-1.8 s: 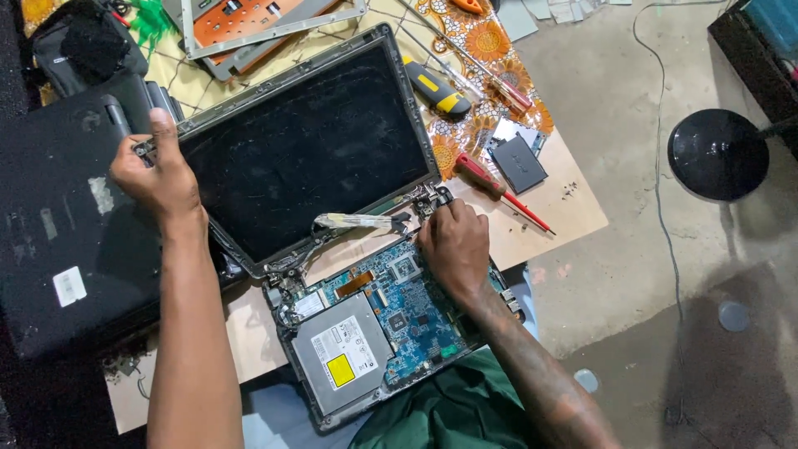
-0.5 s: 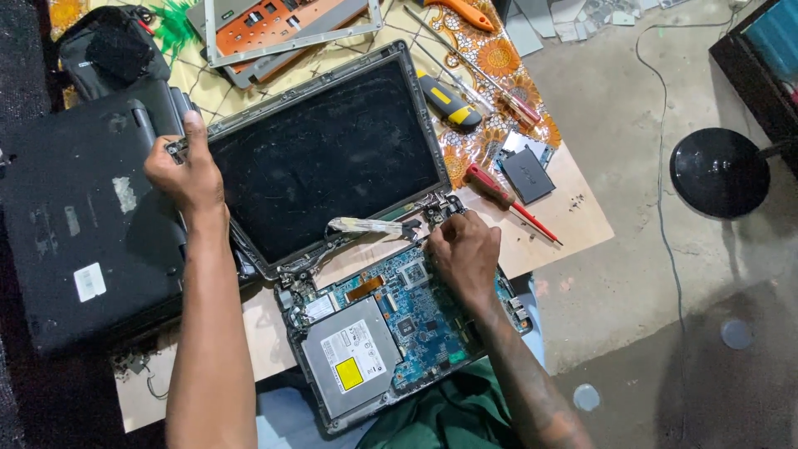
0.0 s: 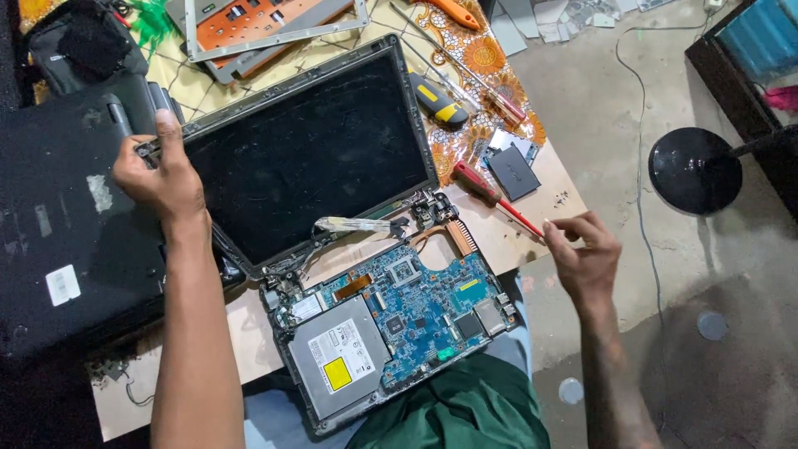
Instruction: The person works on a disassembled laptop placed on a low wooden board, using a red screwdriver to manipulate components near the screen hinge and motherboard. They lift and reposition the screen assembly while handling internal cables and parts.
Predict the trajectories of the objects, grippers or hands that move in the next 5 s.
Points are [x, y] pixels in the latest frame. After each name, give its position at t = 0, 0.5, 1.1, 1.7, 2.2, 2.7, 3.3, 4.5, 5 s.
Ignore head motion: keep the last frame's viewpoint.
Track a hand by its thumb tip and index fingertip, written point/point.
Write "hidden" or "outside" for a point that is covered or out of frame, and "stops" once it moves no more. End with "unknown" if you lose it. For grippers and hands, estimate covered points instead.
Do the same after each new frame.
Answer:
left hand: [160, 115]/[167, 147] [156, 121]/[164, 156] [155, 122]/[162, 157] [147, 130]/[161, 168] [144, 130]/[164, 165] [150, 132]/[160, 172] [151, 134]/[162, 166] [148, 139]/[161, 171] [145, 139]/[159, 172]
right hand: [543, 223]/[547, 227] [529, 227]/[534, 222] [531, 232]/[534, 216] [526, 233]/[532, 218] [497, 232]/[494, 223] [520, 229]/[532, 222] [522, 227]/[526, 219] [528, 245]/[541, 229] [534, 239]/[538, 231]

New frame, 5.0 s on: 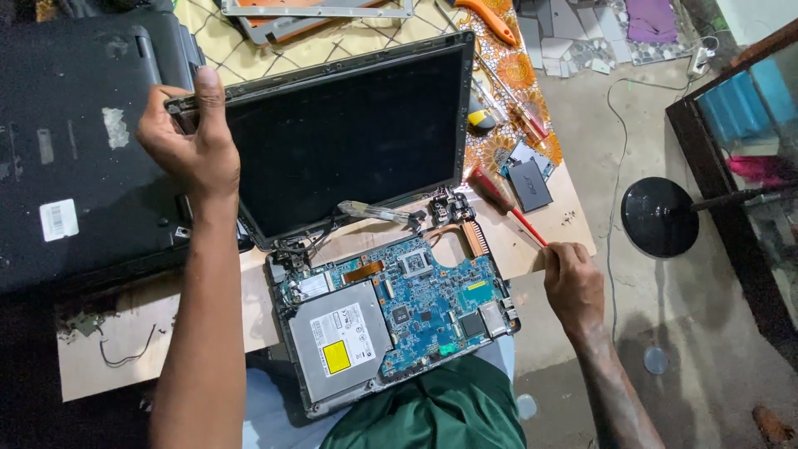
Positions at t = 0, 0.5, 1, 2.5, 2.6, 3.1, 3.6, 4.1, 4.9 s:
disassembled laptop's screen assembly: [345, 137] [344, 139] [344, 138] [352, 140] [352, 139] [355, 137] [360, 152] [350, 135] [347, 134]
left hand: [203, 77]/[203, 116] [205, 79]/[202, 119] [205, 78]/[202, 119] [206, 77]/[211, 117] [203, 78]/[211, 117] [196, 84]/[204, 124] [205, 112]/[199, 154] [204, 84]/[197, 127] [199, 84]/[192, 126]
right hand: [545, 251]/[549, 244] [559, 250]/[555, 248] [558, 223]/[560, 221] [482, 187]/[482, 182] [476, 214]/[473, 209] [450, 230]/[449, 217] [443, 238]/[446, 212] [443, 237]/[448, 210] [447, 234]/[452, 212]

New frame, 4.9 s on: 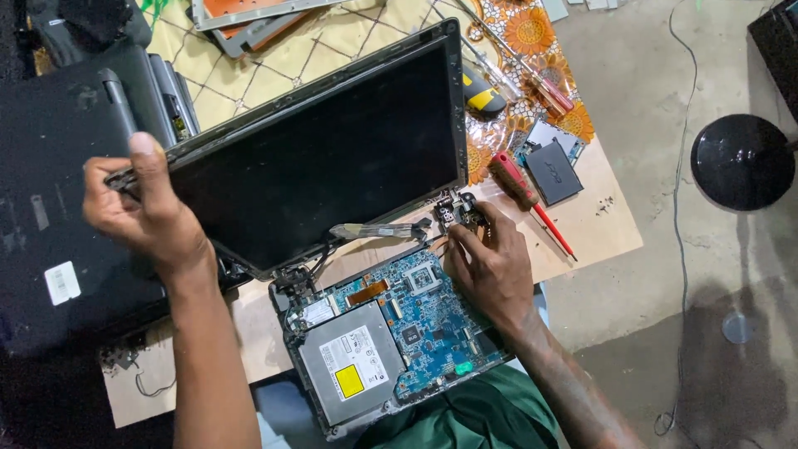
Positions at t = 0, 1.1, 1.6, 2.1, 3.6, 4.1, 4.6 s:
disassembled laptop's screen assembly: [318, 157] [319, 166] [338, 170] [329, 223] hidden hidden [338, 181]
left hand: [137, 143]/[146, 184] [133, 176]/[131, 198] [173, 206]/[203, 207] [150, 261]/[177, 285] unknown
right hand: [450, 246]/[454, 221] [452, 248]/[455, 210] [454, 242]/[454, 200] [450, 249]/[451, 206] [450, 250]/[458, 205] [449, 257]/[456, 206] [452, 231]/[451, 207]

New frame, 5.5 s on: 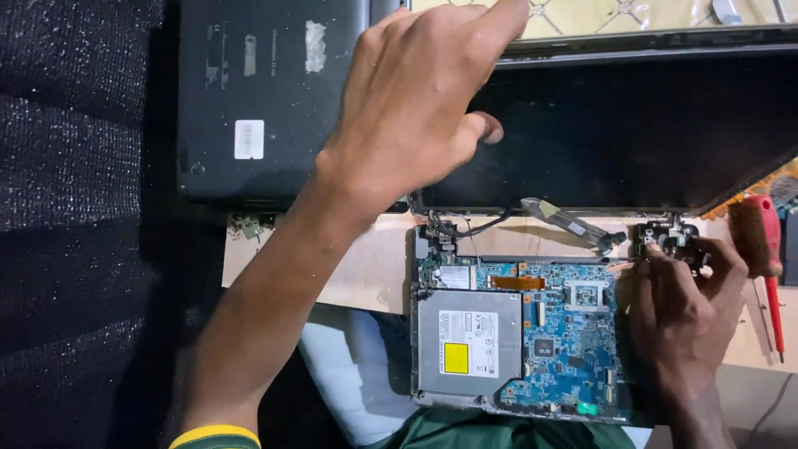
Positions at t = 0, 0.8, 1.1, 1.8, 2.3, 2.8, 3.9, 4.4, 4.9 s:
disassembled laptop's screen assembly: [586, 131] [595, 164] [584, 157] [573, 130] [568, 158] [558, 168] [549, 162] [546, 175] [557, 155]
left hand: [494, 118]/[503, 34] [477, 165]/[501, 103] [473, 148]/[502, 91] [481, 125]/[494, 38] [464, 99]/[499, 93] [507, 105]/[500, 102] [518, 92]/[491, 89] [490, 93]/[497, 121] [531, 104]/[497, 63]

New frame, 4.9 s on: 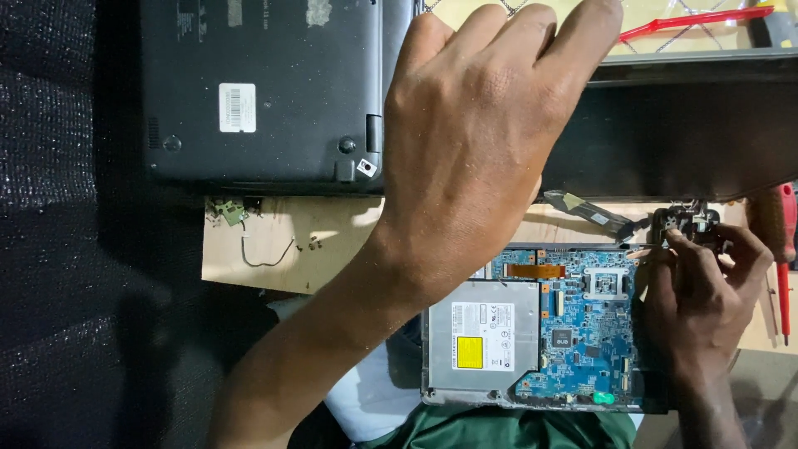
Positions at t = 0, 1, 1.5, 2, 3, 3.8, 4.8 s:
disassembled laptop's screen assembly: [642, 131] [638, 152] [566, 142] [523, 137] [697, 173] [683, 124] [677, 119]
left hand: [603, 67]/[587, 7] [566, 64]/[598, 32] unknown
right hand: [664, 253]/[674, 237] [681, 267]/[690, 240] [402, 274]/[392, 261] [157, 341]/[147, 338] [545, 378]/[543, 369] [693, 252]/[704, 243] [671, 234]/[683, 222]

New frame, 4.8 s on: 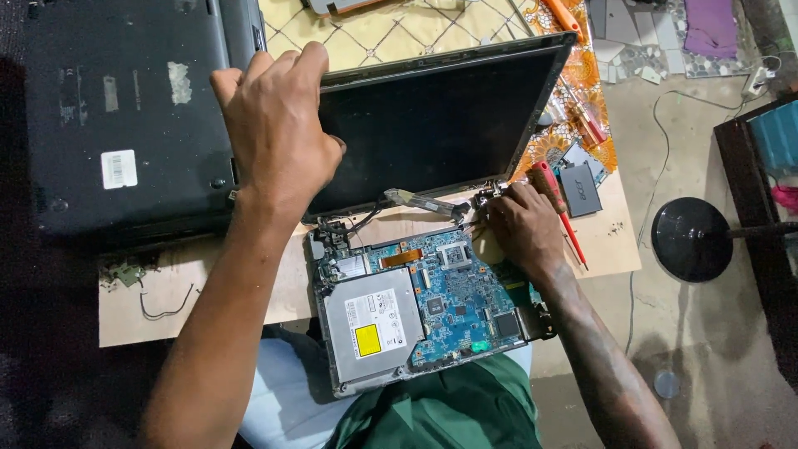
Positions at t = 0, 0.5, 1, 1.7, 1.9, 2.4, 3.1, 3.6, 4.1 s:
red screwdriver with red shaft: [561, 212] [561, 212] [561, 212] [561, 212] [557, 201] [554, 185] [547, 180] [542, 179] [539, 180]
right hand: [489, 212]/[493, 202] [489, 208]/[492, 202] [488, 216]/[491, 208] [506, 227]/[503, 203] [547, 196]/[556, 185] [545, 194]/[561, 186] [547, 183]/[597, 154] [544, 183]/[583, 152] [538, 183]/[579, 151]

